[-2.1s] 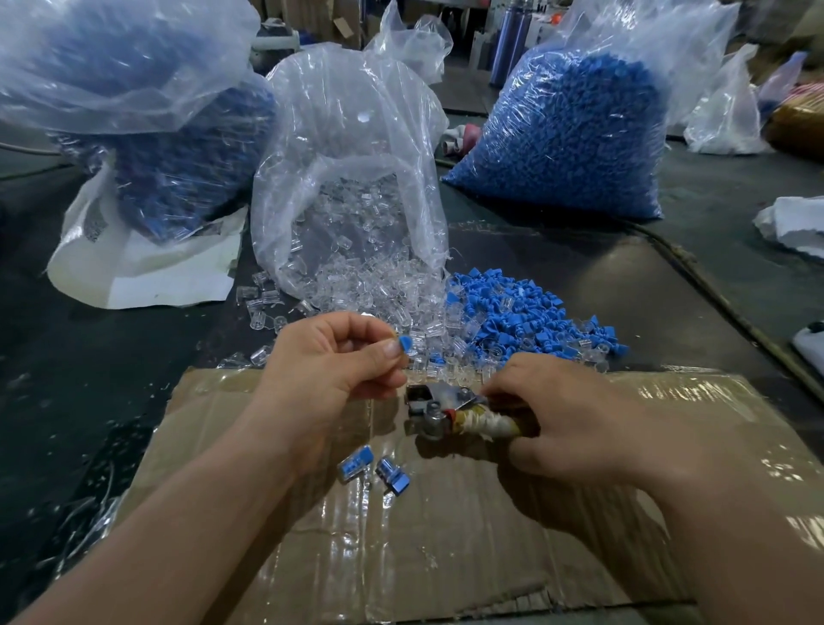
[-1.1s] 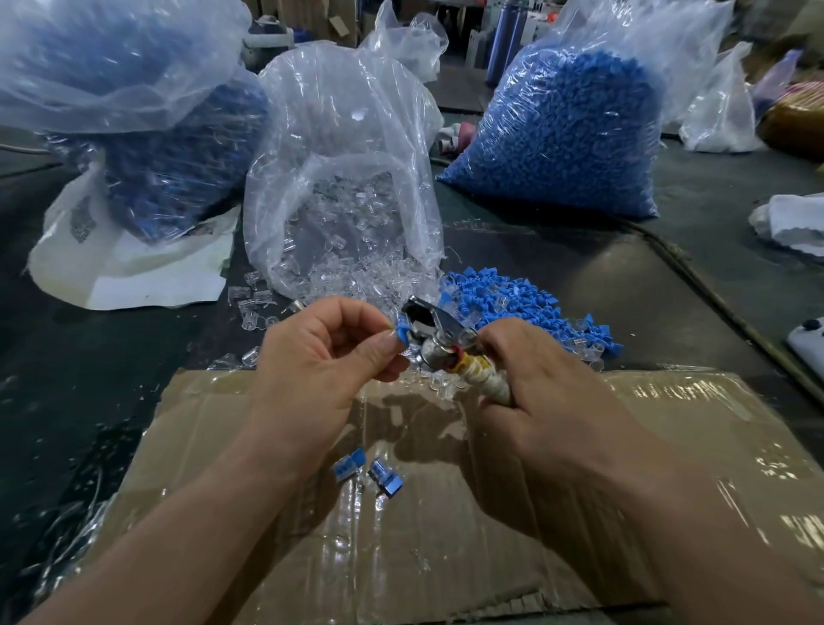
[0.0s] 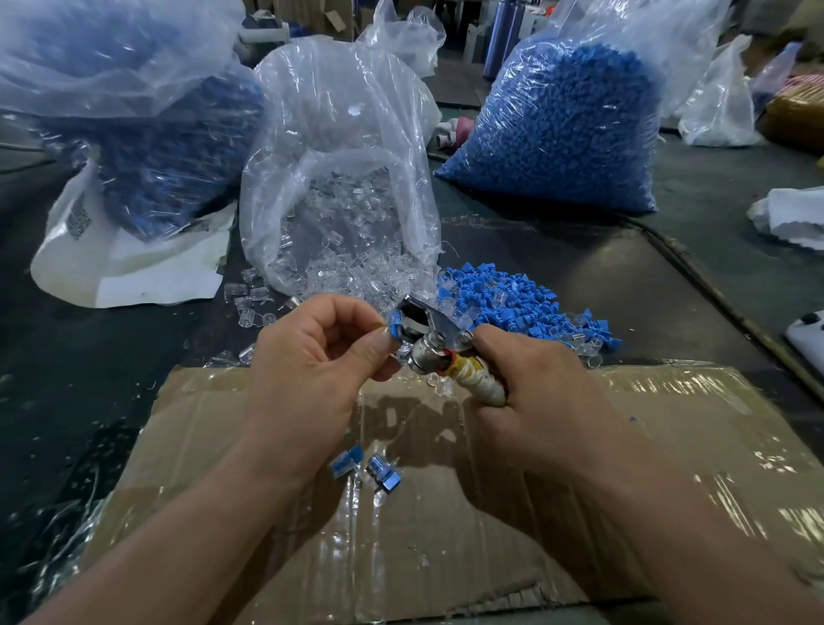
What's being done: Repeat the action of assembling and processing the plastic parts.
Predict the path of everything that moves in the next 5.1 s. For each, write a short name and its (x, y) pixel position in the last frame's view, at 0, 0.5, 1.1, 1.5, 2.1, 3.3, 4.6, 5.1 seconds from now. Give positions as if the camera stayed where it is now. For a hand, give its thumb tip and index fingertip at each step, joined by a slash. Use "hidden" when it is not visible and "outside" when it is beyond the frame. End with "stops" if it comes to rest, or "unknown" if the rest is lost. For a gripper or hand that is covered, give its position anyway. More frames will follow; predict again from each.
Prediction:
metal pliers with taped handles: (455, 356) (465, 422) (467, 403) (450, 413) stops
blue and clear plastic connector: (395, 327) (394, 357) (412, 492) (416, 483) stops
blue and clear plastic connector: hidden hidden hidden hidden hidden (509, 320) (431, 353) (428, 368)
left hand: (395, 336)/(393, 334) (386, 353)/(395, 349) (451, 479)/(433, 458) (378, 348)/(376, 328) (380, 325)/(385, 330) (406, 355)/(405, 359) (434, 375)/(444, 340) (429, 386)/(431, 364)
right hand: (460, 401)/(477, 397) (470, 469)/(464, 410) (471, 459)/(459, 379) (532, 305)/(539, 325) (512, 341)/(512, 336) (507, 322)/(480, 309) (423, 358)/(420, 331) (410, 385)/(413, 329)

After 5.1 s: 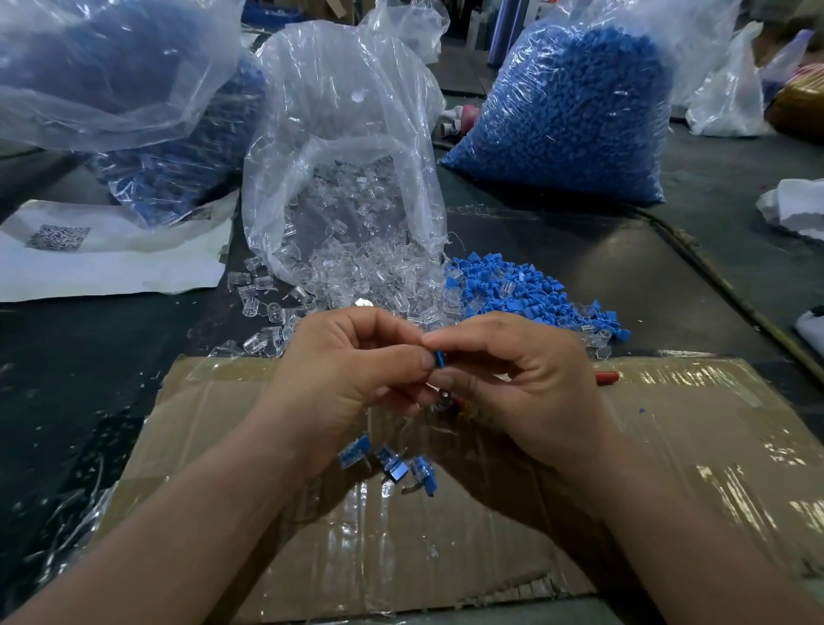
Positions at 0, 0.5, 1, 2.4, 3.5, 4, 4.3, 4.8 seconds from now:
metal pliers with taped handles: (458, 405) (458, 405) (458, 405) (475, 384) (462, 336) (458, 341) (461, 338) (476, 399)
blue and clear plastic connector: (439, 358) (440, 353) (440, 354) (400, 326) (399, 312) (396, 318) (397, 313) (441, 423)
left hand: (441, 376)/(442, 354) (434, 368)/(442, 352) (435, 368)/(443, 353) (394, 342)/(392, 332) (394, 322)/(400, 317) (394, 327)/(400, 325) (393, 325)/(398, 323) (446, 431)/(442, 408)
right hand: (420, 375)/(422, 318) (429, 360)/(429, 315) (429, 361)/(427, 322) (505, 416)/(494, 381) (459, 377)/(470, 356) (447, 378)/(464, 364) (453, 373)/(456, 344) (466, 455)/(476, 387)

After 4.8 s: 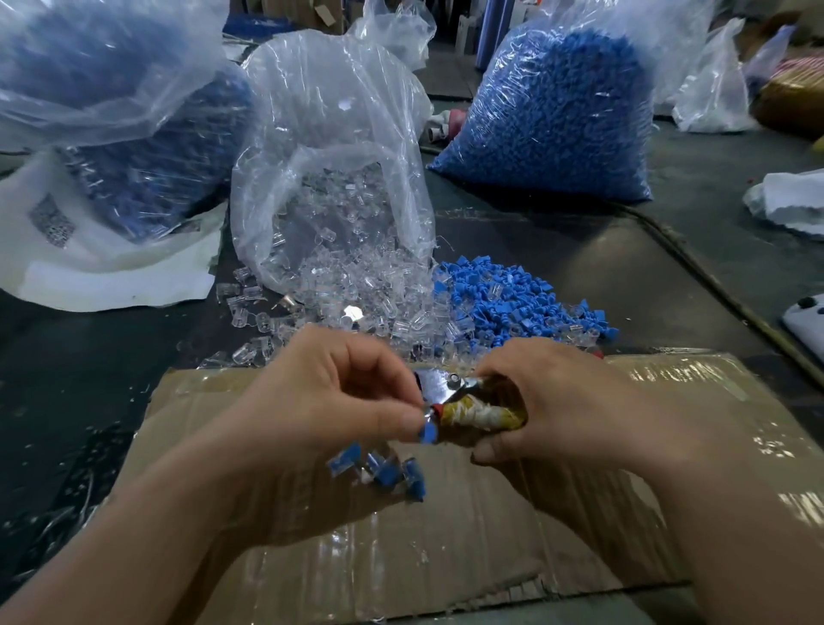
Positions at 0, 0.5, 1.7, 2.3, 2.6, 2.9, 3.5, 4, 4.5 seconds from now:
blue and clear plastic connector: (429, 428) (351, 517) stops
blue and clear plastic connector: hidden hidden hidden hidden hidden (453, 334) (418, 348) (417, 354) (420, 358)
left hand: (433, 436)/(429, 414) (424, 371)/(425, 384) (389, 352)/(389, 351) (389, 349)/(391, 330) (394, 350)/(397, 333) (401, 352)/(399, 337) (413, 366)/(423, 348) (426, 372)/(422, 357) (415, 393)/(418, 368)
right hand: (458, 458)/(468, 390) (446, 411)/(448, 355) (489, 341)/(493, 347) (503, 311)/(515, 321) (478, 326)/(484, 337) (456, 331)/(462, 339) (408, 355)/(420, 354) (399, 368)/(404, 323) (409, 371)/(410, 321)

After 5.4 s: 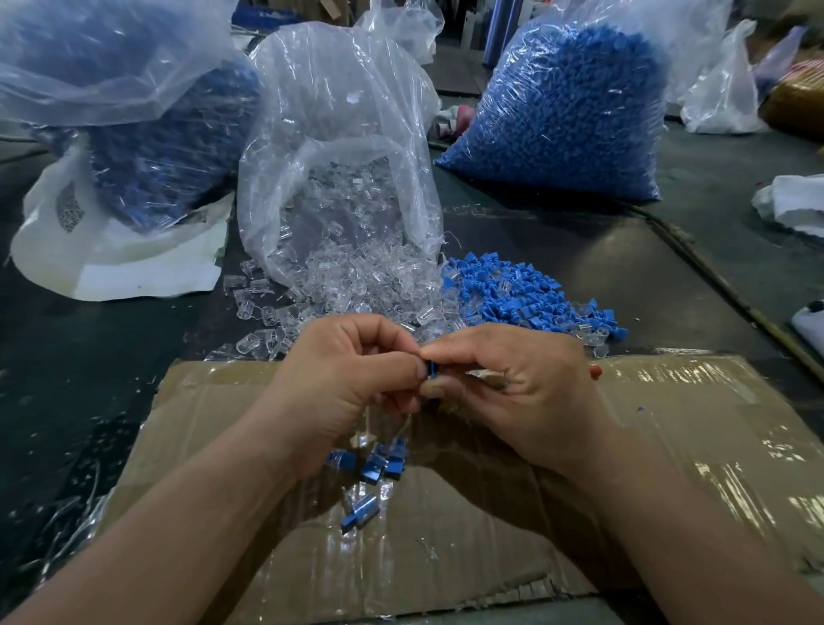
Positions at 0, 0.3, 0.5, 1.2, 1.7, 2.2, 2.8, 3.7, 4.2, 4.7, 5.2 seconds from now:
metal pliers with taped handles: (448, 401) (448, 401) (468, 397) (468, 324) (454, 329) (454, 334) (452, 336) (458, 397) stops
blue and clear plastic connector: (430, 367) (407, 334) (405, 332) (393, 310) (392, 307) (394, 310) (390, 308) (392, 524) stops
left hand: (437, 382)/(433, 373) (408, 352)/(409, 339) (406, 351)/(403, 341) (391, 323)/(393, 318) (392, 320)/(390, 309) (398, 325)/(393, 312) (391, 319)/(388, 312) (472, 408)/(454, 420) (393, 324)/(398, 332) stops
right hand: (412, 385)/(413, 344) (507, 460)/(471, 363) (494, 484)/(467, 364) (487, 354)/(481, 331) (470, 371)/(459, 339) (461, 374)/(465, 360) (450, 370)/(463, 359) (476, 369)/(481, 360) (507, 333)/(500, 326) (497, 334)/(496, 337) (508, 331)/(490, 320)

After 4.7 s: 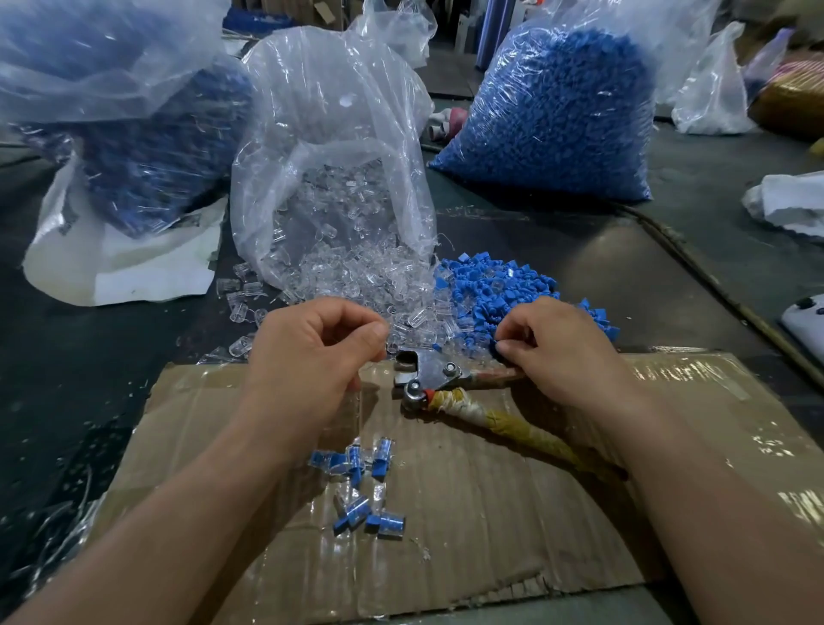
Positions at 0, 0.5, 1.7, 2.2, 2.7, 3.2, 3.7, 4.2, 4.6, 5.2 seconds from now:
blue and clear plastic connector: hidden hidden (454, 331) (486, 328) (495, 329) (466, 338) (424, 351) (421, 340) (418, 343) (420, 348)
left hand: (386, 327)/(391, 332) (384, 328)/(391, 332) (362, 329)/(377, 313) (378, 348)/(372, 317) (384, 339)/(371, 315) (368, 297)/(377, 322) (418, 358)/(417, 332) (410, 359)/(414, 329) (420, 361)/(421, 336) (417, 356)/(428, 339)
right hand: (490, 334)/(489, 338) (501, 331)/(483, 321) (447, 339)/(441, 325) (480, 328)/(477, 315) (492, 330)/(482, 303) (467, 324)/(477, 325) (423, 351)/(428, 349) (420, 337)/(430, 340) (416, 349)/(422, 350) (409, 366)/(401, 323)

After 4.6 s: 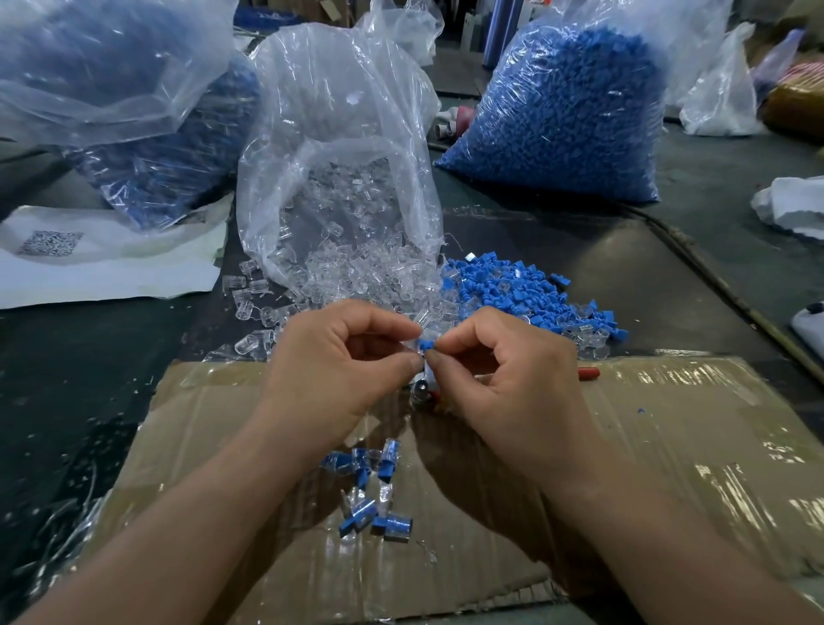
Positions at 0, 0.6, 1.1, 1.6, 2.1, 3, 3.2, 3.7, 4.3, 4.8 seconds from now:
metal pliers with taped handles: (433, 394) (433, 394) (433, 394) (433, 394) (433, 394) (433, 394) (465, 396) (466, 360) (457, 326) (454, 334)
blue and clear plastic connector: (425, 344) (428, 350) (423, 360) (427, 353) (427, 352) (404, 329) (399, 324) (392, 318) (397, 315) (394, 311)
left hand: (427, 362)/(428, 338) (424, 357)/(435, 340) (421, 374)/(419, 360) (419, 382)/(421, 356) (422, 386)/(426, 364) (399, 346)/(404, 340) (394, 342)/(400, 329) (389, 337)/(390, 329) (393, 331)/(391, 317) (395, 328)/(390, 318)
right hand: (423, 350)/(429, 351) (417, 368)/(408, 324) (417, 372)/(403, 317) (428, 360)/(413, 330) (432, 348)/(410, 326) (509, 445)/(488, 365) (484, 471)/(468, 365) (496, 369)/(484, 352) (470, 364)/(472, 344) (460, 374)/(469, 362)

